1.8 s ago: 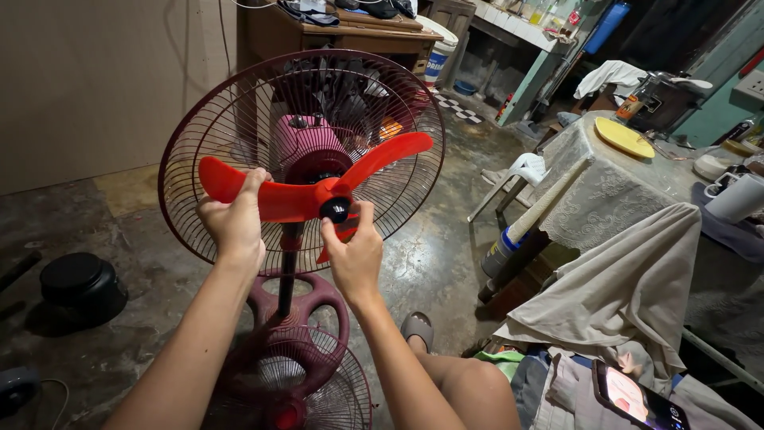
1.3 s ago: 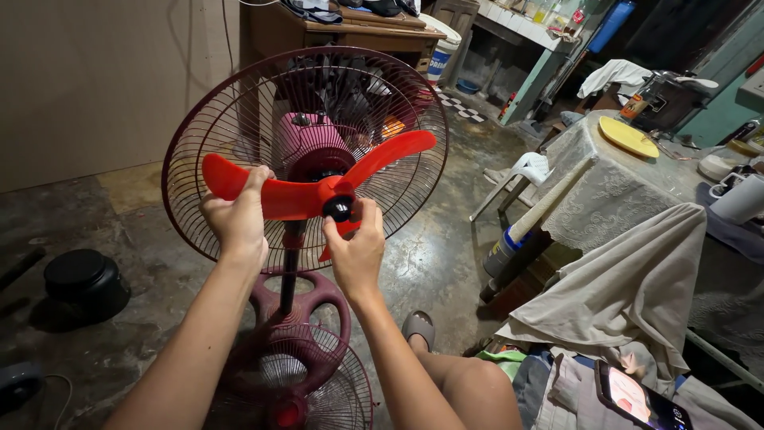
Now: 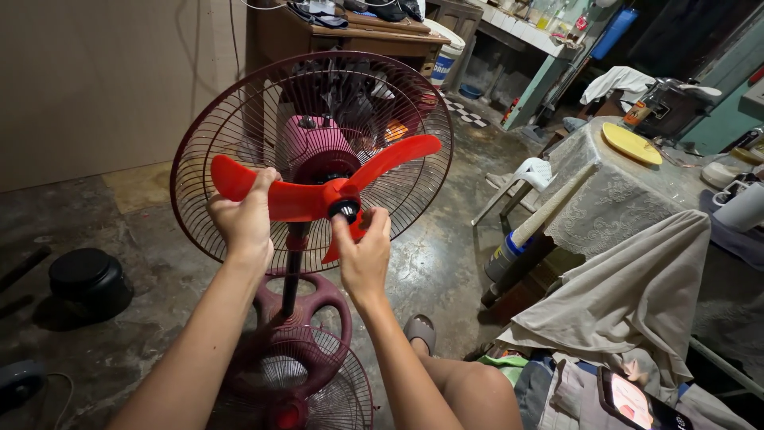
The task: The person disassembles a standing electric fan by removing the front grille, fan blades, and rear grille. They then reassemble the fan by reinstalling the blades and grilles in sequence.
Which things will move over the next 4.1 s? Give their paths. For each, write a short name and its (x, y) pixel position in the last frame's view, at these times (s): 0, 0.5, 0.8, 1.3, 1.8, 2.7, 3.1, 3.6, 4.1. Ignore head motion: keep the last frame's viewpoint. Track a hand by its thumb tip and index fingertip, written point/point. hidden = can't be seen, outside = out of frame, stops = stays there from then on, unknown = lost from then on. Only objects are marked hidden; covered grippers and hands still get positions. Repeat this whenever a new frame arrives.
right hand: (342, 211)/(360, 215) (339, 213)/(358, 214) (349, 205)/(352, 228) (346, 210)/(349, 230) (358, 208)/(345, 226) (348, 212)/(346, 233) (355, 208)/(348, 235) (349, 210)/(340, 232) (357, 209)/(342, 236)

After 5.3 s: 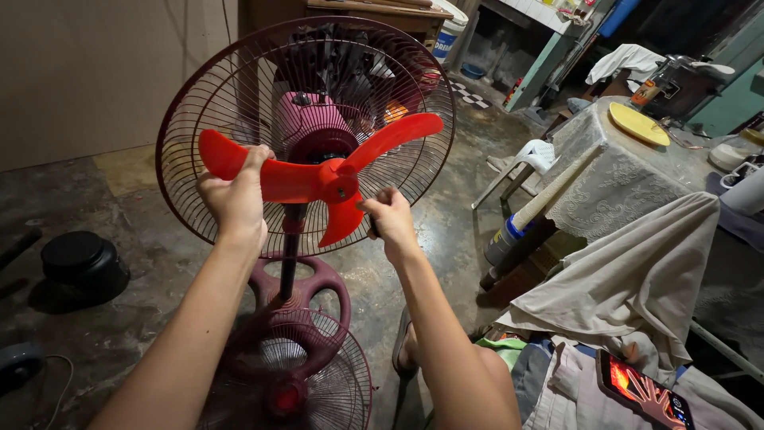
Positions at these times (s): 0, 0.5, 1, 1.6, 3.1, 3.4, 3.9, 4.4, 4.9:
red three-blade fan propeller: (337, 184) (340, 181) (348, 186) (354, 200) (308, 389) (295, 400) stops
black round blade cap: (374, 227) (369, 223) (376, 228) (381, 243) hidden hidden hidden hidden hidden
black grille lock nut: hidden hidden (337, 161) (337, 161) (337, 161) (337, 161) (337, 161) (340, 146) (339, 158)
left hand: (263, 152)/(251, 150) (265, 150)/(254, 149) (270, 146)/(262, 149) (282, 150)/(273, 150) (290, 267)/(280, 261) (306, 275)/(299, 255) (280, 261)/(276, 241) (234, 225)/(220, 223) (224, 213)/(209, 202)
right hand: (362, 201)/(372, 195) (349, 197)/(345, 174) (355, 201)/(352, 181) (364, 217)/(363, 195) (315, 397)/(315, 393) (330, 379)/(331, 386) (386, 237)/(385, 247) (319, 146)/(358, 154) (316, 158)/(347, 148)

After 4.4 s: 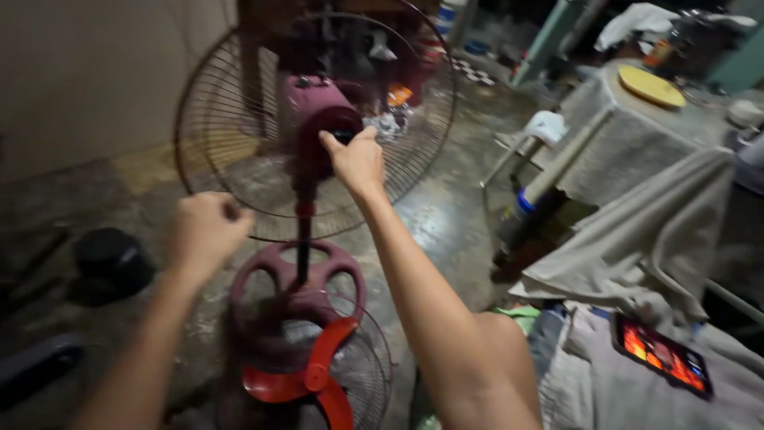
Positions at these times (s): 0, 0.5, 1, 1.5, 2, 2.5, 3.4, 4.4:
black grille lock nut: (341, 135) (342, 147) stops
left hand: (249, 216)/(237, 216) (240, 207)/(226, 199) (237, 199)/(237, 183) (227, 185)/(224, 177) (228, 185)/(225, 178) (228, 187)/(226, 178) (229, 186)/(226, 178) (228, 180)/(224, 175)
right hand: (322, 137)/(360, 143) (320, 148)/(349, 137) (321, 150)/(356, 136) (319, 150)/(355, 135) (315, 153)/(352, 133) (318, 159)/(346, 164) (321, 148)/(347, 143) (330, 136)/(335, 168)

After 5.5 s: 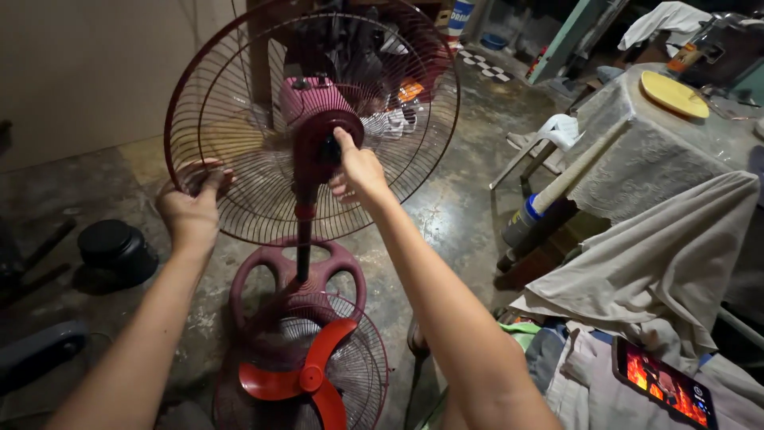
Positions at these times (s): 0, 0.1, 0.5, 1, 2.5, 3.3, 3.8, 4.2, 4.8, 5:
right hand: (335, 129)/(338, 165) (328, 135)/(341, 160) (334, 130)/(339, 159) (326, 137)/(347, 155) (330, 133)/(352, 149) (354, 133)/(333, 154) (351, 132)/(335, 155) (345, 130)/(353, 148) (364, 127)/(329, 154) (341, 133)/(331, 154)

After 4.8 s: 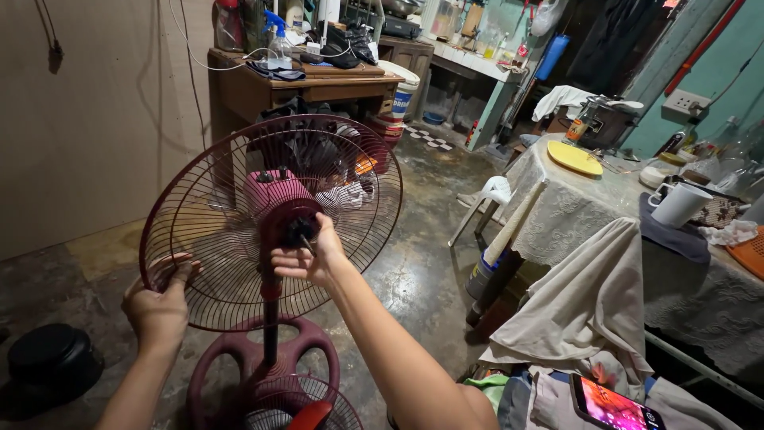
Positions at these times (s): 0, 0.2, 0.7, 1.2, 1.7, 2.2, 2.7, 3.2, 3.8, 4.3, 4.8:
maroon wire rear grille with open hub: (275, 222) (275, 221) (270, 223) (272, 223) (277, 222) (286, 217) (298, 227) (304, 342) outside outside outside
black grille lock nut: (301, 231) (294, 234) (293, 232) (297, 237) (352, 280) (383, 268) (395, 272) hidden hidden outside hidden
left hand: (187, 267)/(181, 263) (186, 266)/(182, 260) (184, 267)/(180, 262) (178, 268)/(175, 261) (177, 270)/(175, 264) (181, 281)/(180, 276) (175, 285)/(185, 293) (102, 414)/(130, 397) outside outside outside
right hand: (318, 213)/(289, 239) (298, 220)/(290, 239) (302, 218)/(284, 241) (283, 242)/(314, 242) (362, 267)/(356, 266) (382, 250)/(382, 244) (398, 243)/(397, 244) (423, 352)/(422, 350) outside outside outside

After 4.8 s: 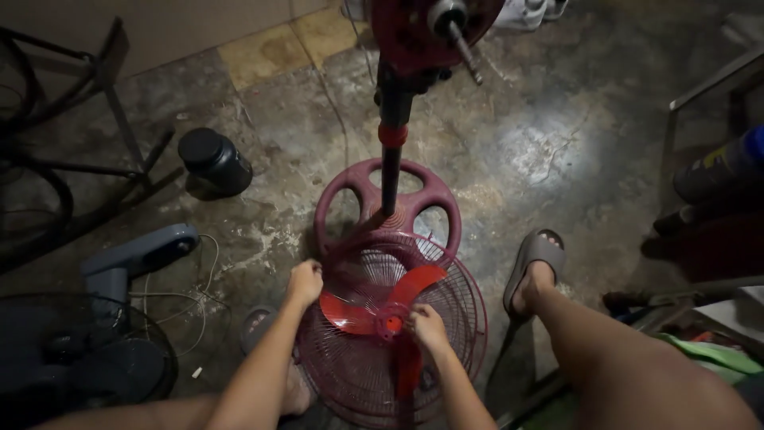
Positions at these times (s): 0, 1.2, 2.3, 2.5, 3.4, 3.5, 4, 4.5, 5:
maroon wire rear grille with open hub: (392, 325) (412, 365) (412, 365) (412, 365) (412, 365) (412, 365) (398, 317) (401, 309) (395, 303)
left hand: (318, 268)/(319, 265) (394, 276)/(389, 254) (380, 264)/(375, 243) (379, 263)/(374, 244) (361, 293)/(358, 271) (337, 289)/(327, 265) (323, 310)/(311, 299) (332, 275)/(320, 291) (279, 222)/(274, 221)
right hand: (411, 313)/(409, 306) (422, 310)/(421, 274) (416, 323)/(416, 285) (415, 323)/(417, 285) (384, 311)/(385, 287) (404, 306)/(416, 301) (400, 377)/(431, 362) (418, 332)/(426, 346) (534, 225)/(532, 231)

